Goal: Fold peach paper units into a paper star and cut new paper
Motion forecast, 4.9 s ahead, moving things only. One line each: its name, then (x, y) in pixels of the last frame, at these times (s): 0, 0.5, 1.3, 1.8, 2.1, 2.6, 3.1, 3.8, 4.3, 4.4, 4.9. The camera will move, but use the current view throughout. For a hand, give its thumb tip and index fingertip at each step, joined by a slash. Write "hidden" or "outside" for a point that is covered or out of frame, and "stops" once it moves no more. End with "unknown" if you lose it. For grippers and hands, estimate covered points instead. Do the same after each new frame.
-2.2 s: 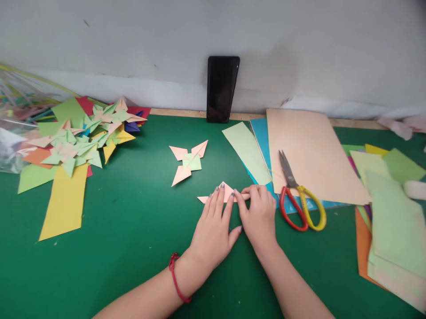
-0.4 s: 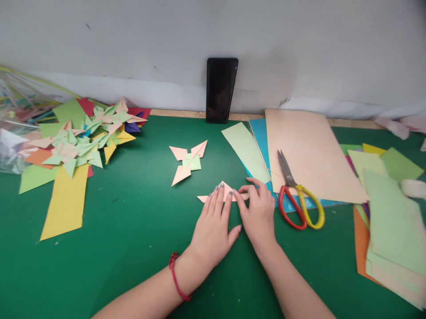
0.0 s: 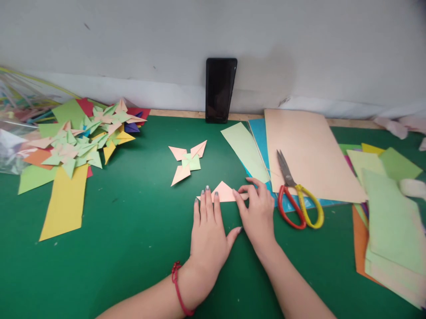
left hand: (234, 224)/(217, 195) (239, 227)/(228, 194) stops

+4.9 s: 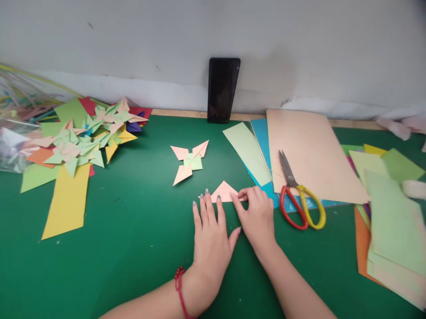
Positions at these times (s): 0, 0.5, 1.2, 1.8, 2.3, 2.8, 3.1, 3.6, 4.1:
folded peach paper unit: (224, 193) (224, 193) (223, 194) (224, 193) (225, 193) (225, 185) (238, 197) (235, 202) (235, 208)
left hand: (237, 225)/(219, 198) (238, 227)/(222, 201) (235, 226)/(220, 202) (234, 227)/(222, 204) (219, 198)/(215, 198) (216, 191)/(213, 196) (227, 202)/(223, 209) (232, 206)/(227, 213) (234, 214)/(226, 219)
right hand: (234, 194)/(238, 199) (234, 194)/(239, 199) (233, 194)/(239, 199) (233, 194)/(239, 199) (234, 194)/(239, 200) (246, 195)/(245, 199) (235, 205)/(233, 210) (236, 206)/(238, 216) (245, 196)/(242, 212)

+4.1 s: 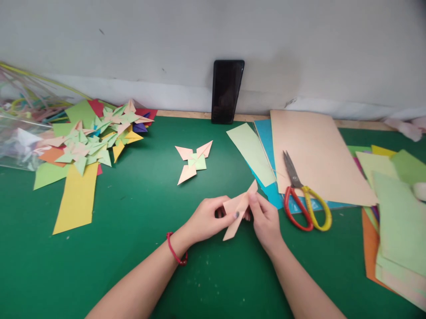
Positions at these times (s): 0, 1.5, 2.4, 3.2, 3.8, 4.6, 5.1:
folded peach paper unit: (239, 207) (228, 193) (229, 192) (229, 193) (228, 193) (234, 194) (234, 194)
left hand: (238, 214)/(230, 219) (230, 200)/(229, 203) (229, 194)/(229, 201) (229, 194)/(230, 202) (231, 199)/(228, 202) (235, 202)/(229, 210) (234, 203)/(230, 209)
right hand: (250, 195)/(246, 211) (235, 206)/(236, 208) (237, 200)/(238, 200) (237, 197)/(243, 197) (235, 199)/(242, 200) (238, 199)/(240, 204) (239, 200)/(241, 205)

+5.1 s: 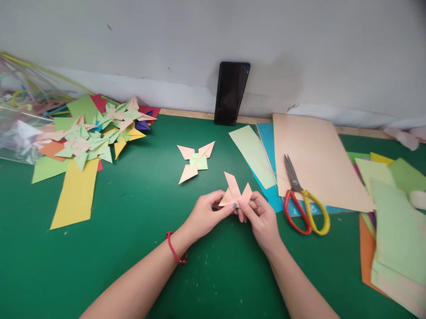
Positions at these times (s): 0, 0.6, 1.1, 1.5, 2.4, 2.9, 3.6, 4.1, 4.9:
folded peach paper unit: (235, 195) (235, 197) (239, 196) (237, 196) (243, 193) (244, 193) (237, 195) stops
left hand: (236, 205)/(230, 210) (236, 206)/(231, 212) (235, 204)/(230, 207) (238, 206)/(234, 212) (234, 197)/(233, 206) (222, 187)/(231, 198) (232, 197)/(233, 208) (236, 204)/(232, 211) (237, 205)/(224, 212)

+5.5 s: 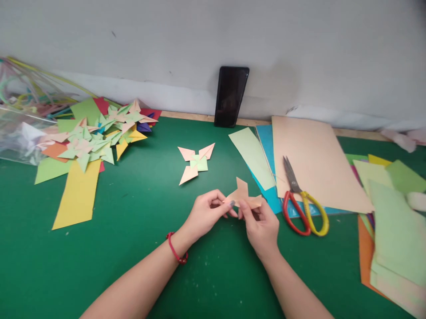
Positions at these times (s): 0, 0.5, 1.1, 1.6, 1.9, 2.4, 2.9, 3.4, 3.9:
folded peach paper unit: (243, 196) (244, 195) (245, 195) (237, 199) (235, 197) (234, 199) (234, 201) (232, 202) (232, 208)
left hand: (235, 202)/(229, 208) (231, 197)/(230, 207) (232, 201)/(228, 210) (237, 212)/(237, 221) (236, 208)/(234, 219) (238, 210)/(237, 216) (234, 204)/(234, 215) (235, 205)/(235, 213) (237, 212)/(237, 218)
right hand: (240, 203)/(243, 210) (243, 199)/(245, 208) (245, 199)/(246, 205) (239, 205)/(243, 213) (237, 203)/(238, 209) (237, 206)/(238, 217) (238, 210)/(238, 220) (237, 209)/(239, 224) (238, 208)/(233, 221)

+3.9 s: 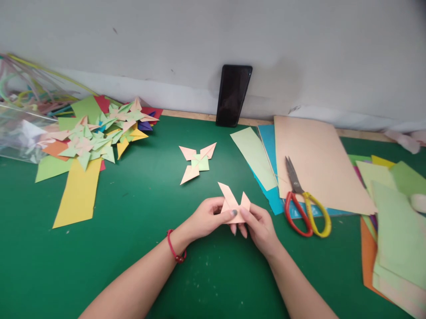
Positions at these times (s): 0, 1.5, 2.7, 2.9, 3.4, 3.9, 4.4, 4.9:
folded peach paper unit: (234, 208) (238, 211) (236, 215) (231, 217) (233, 217) (228, 208) (227, 203) (232, 200)
left hand: (239, 212)/(239, 218) (214, 184)/(213, 196) (232, 201)/(233, 198) (229, 201)/(230, 196) (234, 206)/(235, 209) (227, 197)/(226, 200) (225, 192)/(224, 194) (230, 196)/(229, 197)
right hand: (240, 208)/(234, 221) (243, 207)/(245, 221) (239, 214)/(235, 204) (258, 208)/(234, 205) (239, 204)/(238, 195) (241, 206)/(236, 201) (233, 213)/(223, 208) (236, 207)/(235, 206)

